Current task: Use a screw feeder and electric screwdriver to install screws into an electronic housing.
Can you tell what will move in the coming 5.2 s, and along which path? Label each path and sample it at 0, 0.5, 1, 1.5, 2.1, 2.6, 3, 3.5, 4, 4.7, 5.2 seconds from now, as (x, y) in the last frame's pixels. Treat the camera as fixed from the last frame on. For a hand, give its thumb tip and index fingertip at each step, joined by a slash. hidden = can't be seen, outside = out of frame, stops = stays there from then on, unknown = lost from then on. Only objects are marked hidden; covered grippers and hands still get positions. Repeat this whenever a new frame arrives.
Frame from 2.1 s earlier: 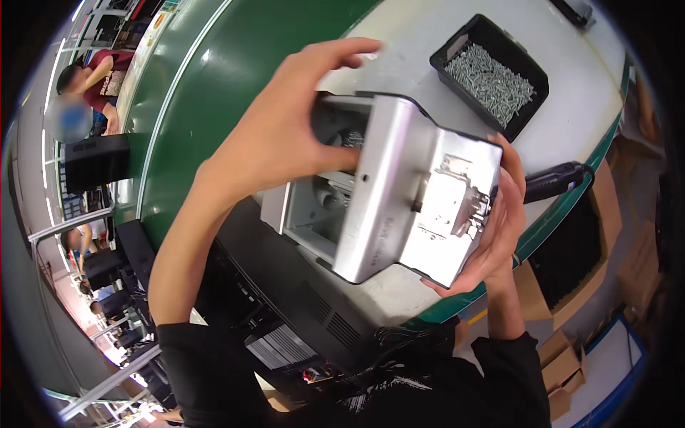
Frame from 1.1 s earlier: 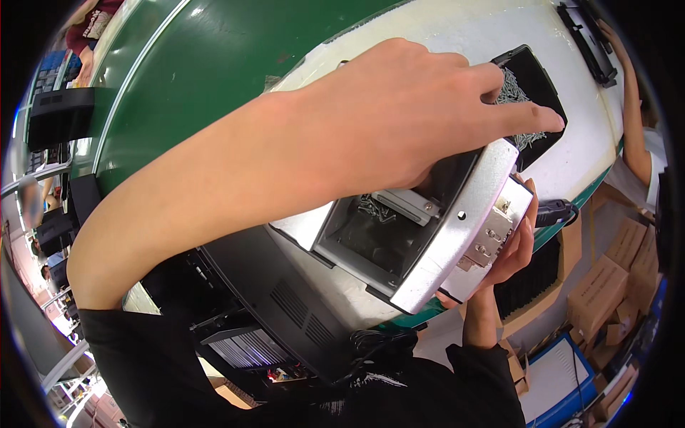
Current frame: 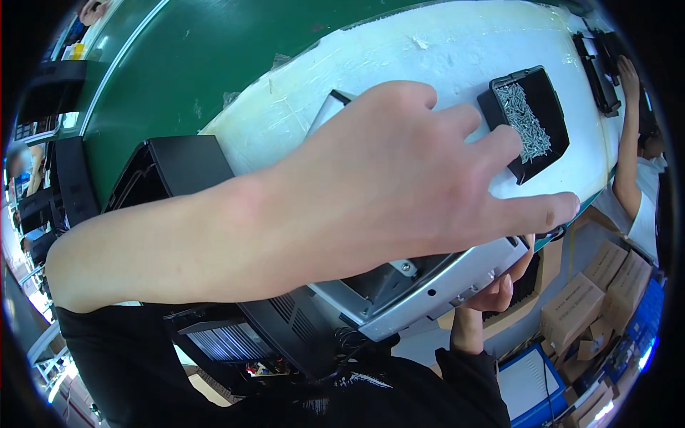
silver automatic screw feeder: (412, 276) (406, 284) (397, 284) (397, 264) (389, 241) (417, 203) (415, 200) (420, 149) (444, 167) (429, 156) (415, 143)
left hand: (453, 192)/(530, 194) (450, 220)/(549, 241) (447, 216)/(553, 280) (444, 182)/(540, 219) (433, 152)/(541, 195) (418, 182)/(502, 113) (410, 146)/(462, 94) (398, 100)/(462, 44) (427, 109)/(495, 67) (432, 105)/(495, 66) (412, 96)/(469, 46)
right hand: (492, 290)/(522, 231) (497, 287)/(532, 239) (476, 286)/(512, 285) (469, 292)/(517, 257) (462, 268)/(511, 262) (440, 305)/(525, 230) (448, 296)/(540, 207) (434, 232)/(512, 144) (439, 222)/(496, 131) (434, 219)/(507, 120) (447, 213)/(497, 118)

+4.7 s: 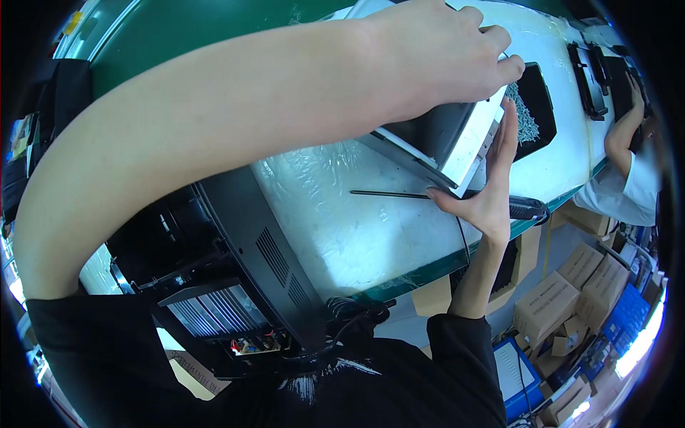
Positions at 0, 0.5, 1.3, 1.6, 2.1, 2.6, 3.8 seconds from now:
silver automatic screw feeder: (433, 123) (423, 109) (476, 159) (483, 165) (482, 164) (472, 145) (433, 135)
left hand: (444, 74)/(502, 50) (429, 62)/(483, 29) (471, 92)/(512, 39) (476, 99)/(525, 51) (480, 98)/(534, 60) unknown
right hand: (431, 188)/(505, 100) (445, 182)/(499, 95) (475, 234)/(540, 126) (479, 234)/(550, 130) (482, 231)/(554, 128) (473, 238)/(545, 125) (465, 225)/(533, 113)

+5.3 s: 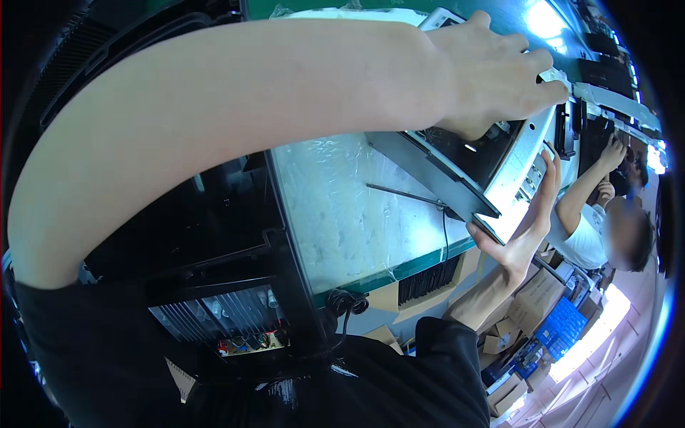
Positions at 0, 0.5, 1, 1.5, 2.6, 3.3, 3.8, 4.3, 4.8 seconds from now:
silver automatic screw feeder: (466, 150) (464, 149) (449, 148) (448, 149) (434, 129) (433, 139) (441, 156) (441, 159) (435, 156)
black electric screwdriver: (428, 200) (428, 200) (428, 200) (479, 219) (462, 204) (556, 392) (613, 336) (605, 313) (607, 307)
left hand: (488, 108)/(554, 90) (467, 103)/(509, 78) (435, 102)/(487, 78) (451, 97)/(505, 87) (446, 106)/(502, 87) (437, 118)/(492, 89) (451, 110)/(489, 97) (454, 106)/(495, 96) (453, 105)/(491, 93)
right hand: (473, 227)/(546, 153) (468, 229)/(537, 163) (430, 217)/(508, 152) (476, 206)/(466, 225) (474, 191)/(495, 219) (559, 400)/(584, 364) (580, 425)/(627, 352) (576, 417)/(623, 326) outside/(621, 329)

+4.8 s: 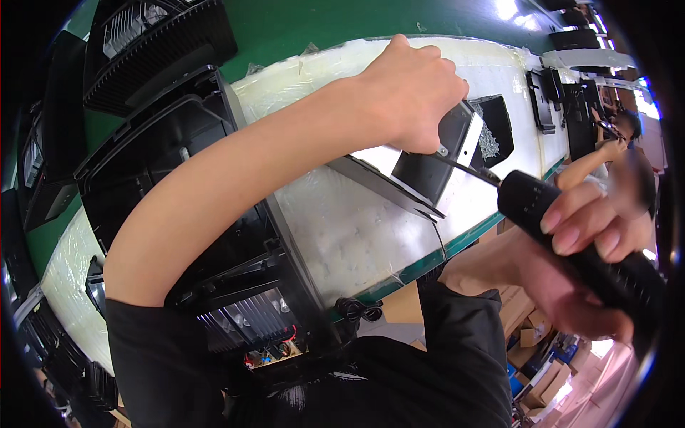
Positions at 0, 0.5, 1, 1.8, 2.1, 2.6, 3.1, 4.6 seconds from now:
silver automatic screw feeder: (407, 163) (404, 164) (403, 159) (388, 135) (389, 130) (390, 139) (397, 141) (322, 152)
black electric screwdriver: (569, 235) (572, 175) (570, 161) hidden hidden (559, 7) (632, 285) (460, 213)
left hand: (410, 115)/(444, 94) (419, 120)/(441, 99) (415, 119)/(432, 101) (382, 112)/(418, 65) (385, 108)/(427, 62) (392, 117)/(433, 73) (393, 113)/(432, 69) (311, 84)/(322, 69)
right hand: (596, 380)/(607, 258) (648, 266)/(613, 162) unknown

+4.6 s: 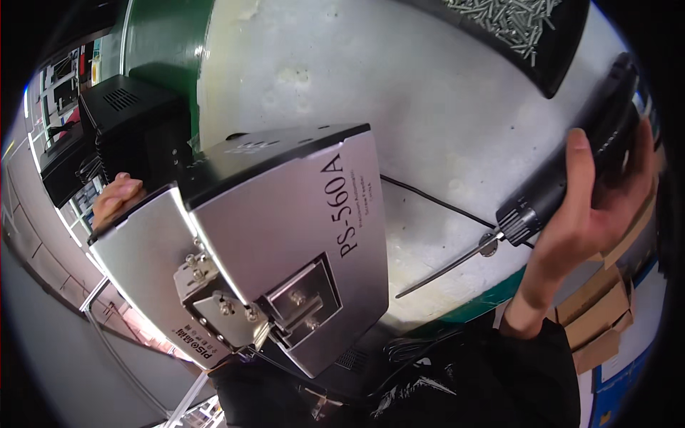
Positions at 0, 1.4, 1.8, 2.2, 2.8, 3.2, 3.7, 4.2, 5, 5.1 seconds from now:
silver automatic screw feeder: (257, 246) (277, 182) (286, 156) (292, 153) (303, 150) (302, 154) (312, 150) (328, 137) (332, 119) (310, 147)
black electric screwdriver: (567, 171) (583, 207) stops
left hand: (169, 269)/(165, 238) (142, 195)/(165, 135) (147, 147)/(177, 104) (140, 169)/(166, 110) (142, 165)/(175, 114) (134, 170)/(170, 106) (117, 158)/(161, 81) (93, 162)/(146, 67) (154, 21)/outside (129, 80)/(178, 29)
right hand: (582, 126)/(630, 111) (383, 266)/(362, 144) (385, 252)/(362, 113) (388, 241)/(381, 131) (393, 241)/(393, 120) (393, 240)/(399, 118) (401, 244)/(437, 99) (404, 254)/(463, 95) (388, 250)/(465, 196) (429, 248)/(543, 171)

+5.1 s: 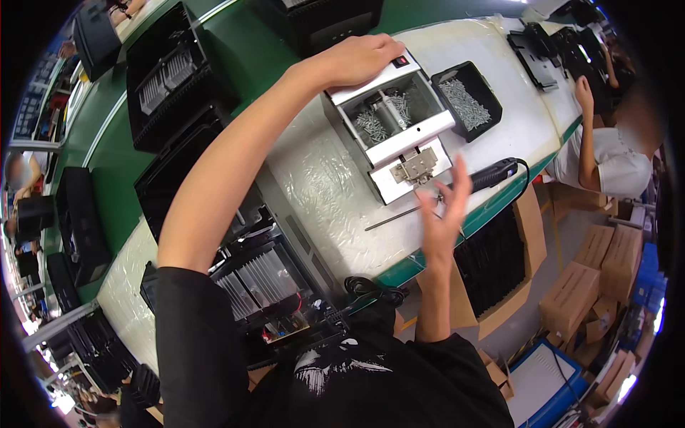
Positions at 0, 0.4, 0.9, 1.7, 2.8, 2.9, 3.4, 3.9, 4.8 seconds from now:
black electric screwdriver: (482, 180) (479, 173) (544, 222) (605, 276) (580, 259) (579, 258) (524, 80) (617, 325) (386, 406)
left hand: (397, 49)/(393, 50) (184, 223)/(177, 187) (235, 323)/(196, 280) (230, 325)/(193, 281) (226, 327)/(187, 283) (225, 327)/(187, 283) (224, 325)/(187, 284) (236, 317)/(195, 274) (238, 313)/(196, 270)
right hand: (415, 186)/(466, 158) (478, 156)/(506, 177) (559, 216)/(557, 195) (639, 338)/(635, 295) (606, 339)/(592, 239) (604, 338)/(589, 239) (597, 55)/(533, 24) unknown

